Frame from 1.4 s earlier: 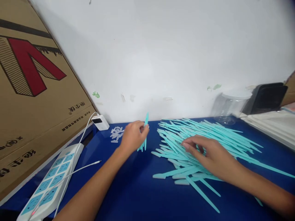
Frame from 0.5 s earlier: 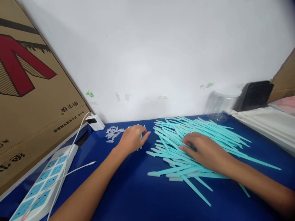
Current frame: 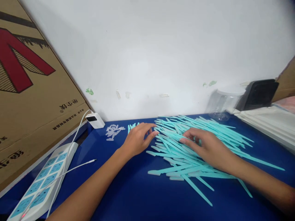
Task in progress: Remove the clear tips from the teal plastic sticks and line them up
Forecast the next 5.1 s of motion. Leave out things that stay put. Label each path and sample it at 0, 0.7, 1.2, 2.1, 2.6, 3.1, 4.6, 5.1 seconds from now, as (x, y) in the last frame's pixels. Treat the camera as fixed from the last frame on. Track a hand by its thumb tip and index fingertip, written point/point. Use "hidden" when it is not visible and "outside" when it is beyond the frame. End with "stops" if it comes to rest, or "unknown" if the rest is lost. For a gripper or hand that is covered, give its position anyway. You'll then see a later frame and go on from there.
bunch of teal plastic sticks: (179, 139) (179, 147) (181, 141) (185, 133) (182, 129) (170, 140) (134, 135) (135, 136)
clear plastic tip: hidden (162, 143) (153, 135) hidden hidden hidden hidden hidden
left hand: (157, 133)/(157, 128) (167, 141)/(165, 146) (155, 131)/(152, 137) (115, 122)/(111, 124) (157, 131)/(156, 132) (172, 138)/(165, 156) (134, 128)/(128, 135) (138, 126)/(132, 129)
right hand: (181, 138)/(188, 146) (177, 148)/(180, 157) (181, 141)/(185, 152) (185, 132)/(186, 142) (183, 132)/(180, 139) unknown

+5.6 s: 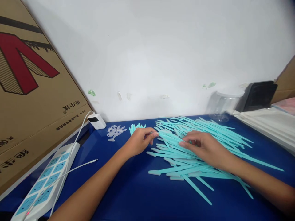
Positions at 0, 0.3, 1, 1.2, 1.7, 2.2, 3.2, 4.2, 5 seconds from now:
bunch of teal plastic sticks: (179, 141) (179, 140) (180, 141) (187, 128) (186, 131) (180, 140) (179, 143) (193, 126) (172, 140)
clear plastic tip: hidden hidden (159, 140) (140, 123) hidden hidden hidden hidden hidden
left hand: (158, 133)/(155, 142) (159, 135)/(158, 142) (159, 136)/(153, 144) (139, 119)/(136, 128) (122, 126)/(116, 129) (164, 139)/(163, 138) (165, 139)/(161, 147) (124, 124)/(116, 128) (176, 140)/(182, 150)
right hand: (179, 142)/(185, 150) (179, 141)/(186, 150) (181, 139)/(187, 150) (187, 130)/(191, 140) (185, 132)/(190, 141) (180, 143)/(180, 149) (178, 145)/(179, 153) (192, 125)/(186, 126) (180, 144)/(170, 140)

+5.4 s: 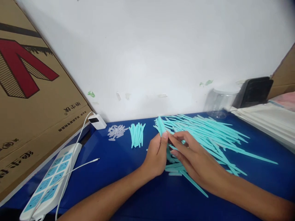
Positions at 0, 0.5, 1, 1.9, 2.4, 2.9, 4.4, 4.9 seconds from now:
bunch of teal plastic sticks: (164, 135) (131, 131) (133, 134) (135, 134) (135, 134) (134, 134) hidden hidden
left hand: (166, 132)/(174, 143) (130, 128)/(127, 131) (133, 130)/(128, 131) (134, 129)/(132, 133) (134, 128)/(133, 131) unknown
right hand: (176, 151)/(164, 133) (180, 137)/(173, 137) (179, 139)/(172, 139) (178, 140)/(172, 140) (179, 139)/(175, 139) (178, 147)/(182, 148) (177, 141)/(182, 148) (176, 142)/(178, 149)

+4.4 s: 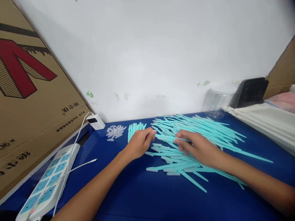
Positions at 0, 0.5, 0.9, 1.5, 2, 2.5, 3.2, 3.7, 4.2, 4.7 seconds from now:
bunch of teal plastic sticks: (176, 141) (176, 142) (175, 137) (176, 140) (173, 149) (174, 154) (178, 146) (179, 141) (173, 151) (140, 133)
clear plastic tip: hidden hidden hidden hidden hidden (161, 141) (131, 126) (117, 119) hidden hidden
left hand: (156, 132)/(153, 141) (159, 135)/(153, 144) (152, 127)/(149, 138) (159, 134)/(155, 143) (162, 137)/(157, 146) (163, 139)/(152, 148) (121, 114)/(117, 124) (125, 118)/(121, 120) (167, 138)/(165, 147) (139, 119)/(134, 126)
right hand: (175, 141)/(180, 148) (173, 141)/(176, 149) (173, 140)/(176, 144) (172, 140)/(175, 146) (170, 150)/(174, 160) (170, 155)/(179, 164) (172, 144)/(181, 155) (174, 138)/(180, 149) (170, 149)/(179, 157) (171, 148)/(174, 156)

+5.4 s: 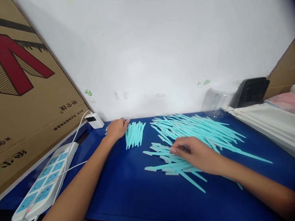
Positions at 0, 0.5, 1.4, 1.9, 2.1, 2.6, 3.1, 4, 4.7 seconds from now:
bunch of teal plastic sticks: hidden hidden hidden hidden (176, 138) (175, 136) (179, 125) (172, 140) (173, 146)
left hand: (130, 120)/(125, 126) (131, 126)/(126, 135) (136, 123)/(129, 128) (138, 123)/(131, 128) (139, 123)/(132, 127) (154, 131)/(151, 136) (152, 127)/(148, 136) (160, 134)/(156, 142) (162, 142)/(153, 144)
right hand: (170, 151)/(173, 158) (173, 143)/(176, 151) (180, 140)/(181, 137) (183, 140)/(184, 141) (182, 141)/(186, 144) (178, 138)/(182, 143) (181, 127)/(179, 128) (170, 142)/(171, 144) (170, 149)/(174, 154)

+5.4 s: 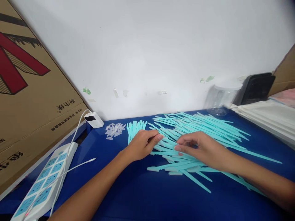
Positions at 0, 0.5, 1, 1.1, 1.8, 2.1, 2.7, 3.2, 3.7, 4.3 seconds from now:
bunch of teal plastic sticks: (177, 147) (178, 143) (177, 137) (177, 137) (179, 137) (180, 134) (184, 128) stops
clear plastic tip: (160, 137) (154, 126) hidden hidden hidden hidden hidden hidden hidden hidden
clear plastic tip: hidden hidden hidden hidden (160, 135) (153, 133) hidden hidden hidden hidden
left hand: (162, 137)/(152, 144) (150, 123)/(149, 133) (157, 127)/(157, 138) (157, 128)/(157, 139) (161, 134)/(153, 144) (151, 127)/(144, 136) (116, 122)/(110, 126) (123, 123)/(121, 119) (122, 123)/(121, 119) (162, 128)/(161, 137)
right hand: (173, 149)/(178, 156) (175, 145)/(182, 153) (175, 141)/(181, 146) (175, 141)/(181, 146) (174, 141)/(182, 146) (178, 135)/(185, 141) (180, 129)/(187, 135) (181, 129)/(187, 134) (181, 127)/(187, 134) (178, 130)/(184, 134)

